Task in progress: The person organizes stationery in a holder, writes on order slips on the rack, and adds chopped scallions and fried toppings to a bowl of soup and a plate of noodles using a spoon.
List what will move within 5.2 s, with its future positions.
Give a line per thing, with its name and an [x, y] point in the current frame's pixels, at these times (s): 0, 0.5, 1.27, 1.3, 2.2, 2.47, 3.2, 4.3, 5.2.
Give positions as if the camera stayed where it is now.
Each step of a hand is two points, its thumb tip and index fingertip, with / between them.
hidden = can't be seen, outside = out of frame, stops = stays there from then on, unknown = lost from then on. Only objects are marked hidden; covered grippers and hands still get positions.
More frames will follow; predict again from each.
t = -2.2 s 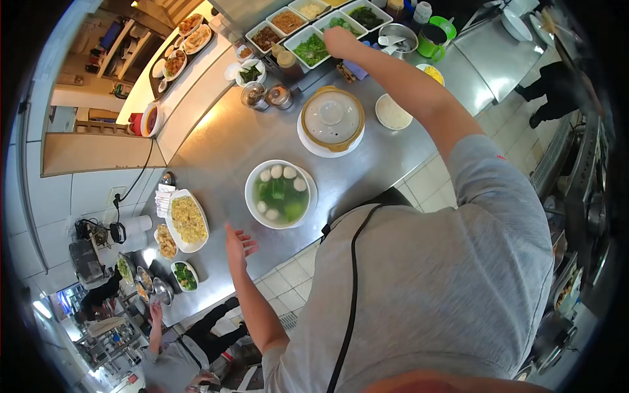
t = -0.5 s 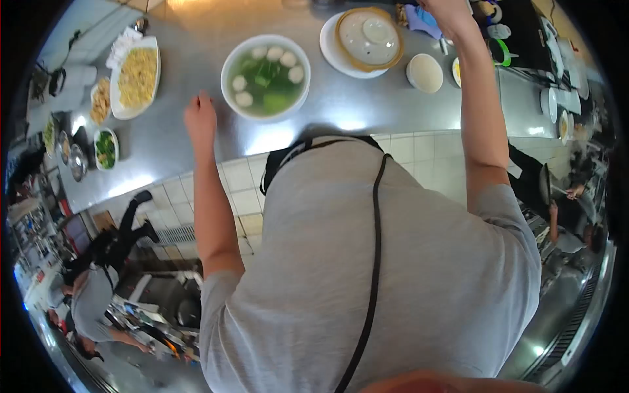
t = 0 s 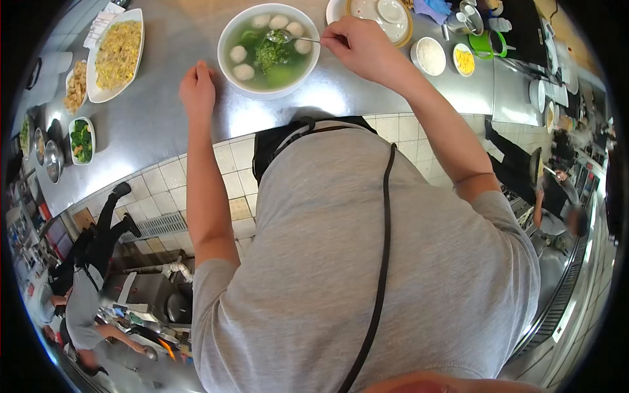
metal scallion spoon: [293, 37] outside hidden hidden hidden hidden hidden hidden hidden
left hand: [203, 61]/[210, 75] [196, 86]/[205, 102] [220, 142]/[234, 157] [223, 142]/[237, 157] [216, 144]/[230, 157] [214, 147]/[228, 160] [152, 36]/[168, 50] [191, 60]/[203, 79] [166, 64]/[181, 77]
right hand: [325, 43]/[329, 42] outside outside outside outside outside outside outside outside

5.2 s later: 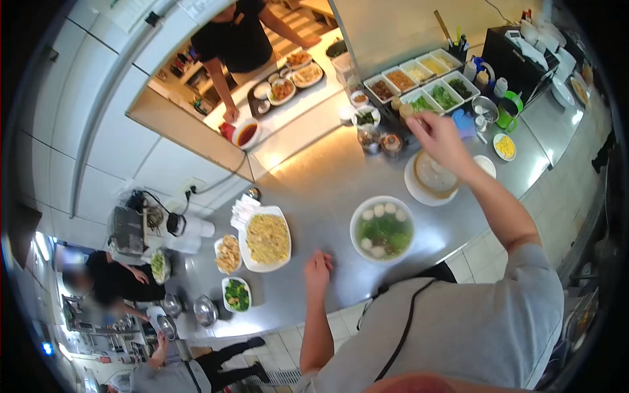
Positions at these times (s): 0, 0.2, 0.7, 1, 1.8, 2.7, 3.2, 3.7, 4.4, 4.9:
white bowl of fish ball soup: [382, 229] [382, 229] [382, 229] [382, 229] [382, 231] [375, 228] [371, 225] stops
left hand: [317, 250]/[328, 258] [314, 252]/[325, 260] [320, 242]/[326, 250] [320, 241]/[327, 250] [348, 245]/[352, 246] [351, 244]/[353, 241] [348, 240]/[351, 236] [348, 242]/[353, 248] [357, 266]/[362, 272] [373, 255]/[374, 255]
right hand: [410, 122]/[413, 123] [435, 171]/[435, 171] [439, 220]/[444, 225] [437, 220]/[442, 223] [415, 227]/[415, 230] [408, 223]/[407, 226] [404, 220]/[404, 222] [407, 233]/[408, 234] [448, 217]/[446, 219] [428, 228]/[425, 229]

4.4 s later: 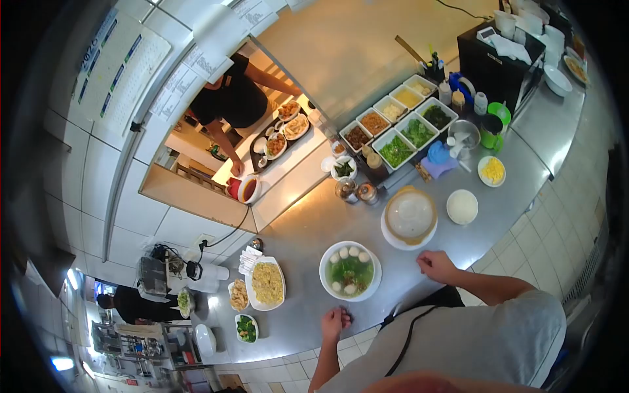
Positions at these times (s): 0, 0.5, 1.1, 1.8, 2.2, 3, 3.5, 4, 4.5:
white bowl of fish ball soup: [348, 269] [347, 271] [330, 251] [289, 212] [280, 199] [277, 188] stops
white underplate: [356, 274] [356, 274] [337, 257] [297, 219] [289, 207] [285, 195] stops
white paper order slip: hidden hidden hidden hidden hidden hidden hidden [258, 64] [326, 264]
left hand: [339, 308]/[345, 313] [353, 298]/[355, 297] [337, 280]/[338, 277] [302, 236]/[301, 237] [294, 222]/[293, 219] [288, 210]/[290, 207] [325, 284]/[328, 289] [340, 307]/[342, 310] [314, 285]/[326, 274]
right hand: [419, 262]/[420, 264] [398, 274]/[398, 274] [361, 259]/[361, 257] [339, 258]/[336, 250] [339, 258]/[337, 250] [339, 256]/[338, 251] [245, 84]/[254, 95] [257, 55]/[259, 65] [335, 260]/[335, 266]

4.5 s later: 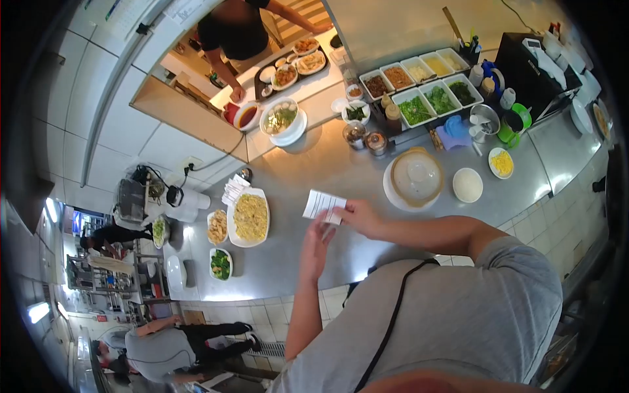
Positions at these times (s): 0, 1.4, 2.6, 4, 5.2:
white paper order slip: [324, 206] [210, 182] [228, 185] hidden hidden
left hand: [311, 226]/[325, 216] [212, 181]/[205, 178] [222, 185]/[220, 186] [534, 274]/[530, 270] [594, 172]/[589, 175]
right hand: [335, 204]/[333, 209] [312, 212]/[317, 211] [314, 215]/[320, 215] [602, 268]/[597, 262] unknown

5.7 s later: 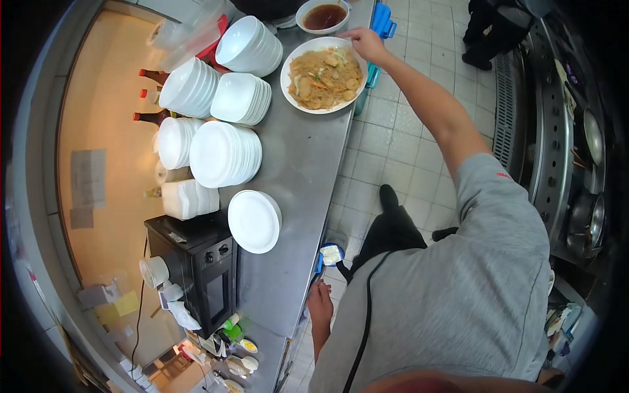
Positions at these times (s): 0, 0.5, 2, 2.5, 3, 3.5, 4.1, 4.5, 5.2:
white plate of stir-fried noodles: [324, 76] [324, 76] [328, 85] [324, 172] [306, 354] [281, 376] [269, 384] [257, 378] [251, 377]
left hand: [322, 285]/[323, 282] [319, 276]/[322, 274] [325, 272]/[328, 271] [330, 296]/[331, 292] [311, 381]/[310, 367] [302, 391]/[300, 385] outside/[281, 390] [265, 389]/[267, 386] [268, 392]/[271, 388]
right hand: [355, 42]/[348, 38] [355, 48]/[353, 48] [364, 78]/[356, 78] [369, 154]/[359, 149] [323, 343]/[313, 337] [274, 372]/[273, 370] [267, 385]/[265, 384] [255, 379]/[258, 377] [213, 346]/[211, 344]

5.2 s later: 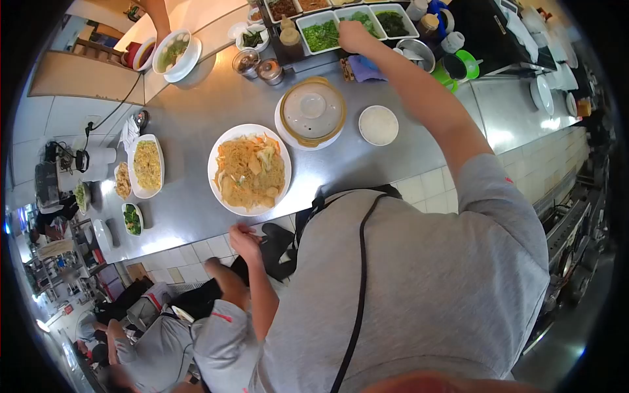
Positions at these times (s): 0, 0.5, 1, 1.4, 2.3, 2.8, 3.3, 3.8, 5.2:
metal scallion spoon: hidden hidden [328, 38] [327, 31] [325, 15] [244, 124] [251, 140] [268, 95] [323, 40]
left hand: [234, 227]/[245, 224] [261, 236]/[271, 236] [262, 239]/[270, 239] [259, 228]/[271, 227] [244, 206]/[252, 210] [238, 204]/[248, 210] [249, 208]/[256, 216] [258, 222]/[264, 231] [268, 253]/[274, 259]
right hand: [341, 38]/[343, 33] [345, 34]/[347, 32] [342, 38]/[346, 46] [332, 37]/[334, 37] [337, 19]/[337, 21] [252, 128]/[256, 129] [250, 150]/[251, 148] [288, 94]/[288, 95] [301, 9]/[301, 16]

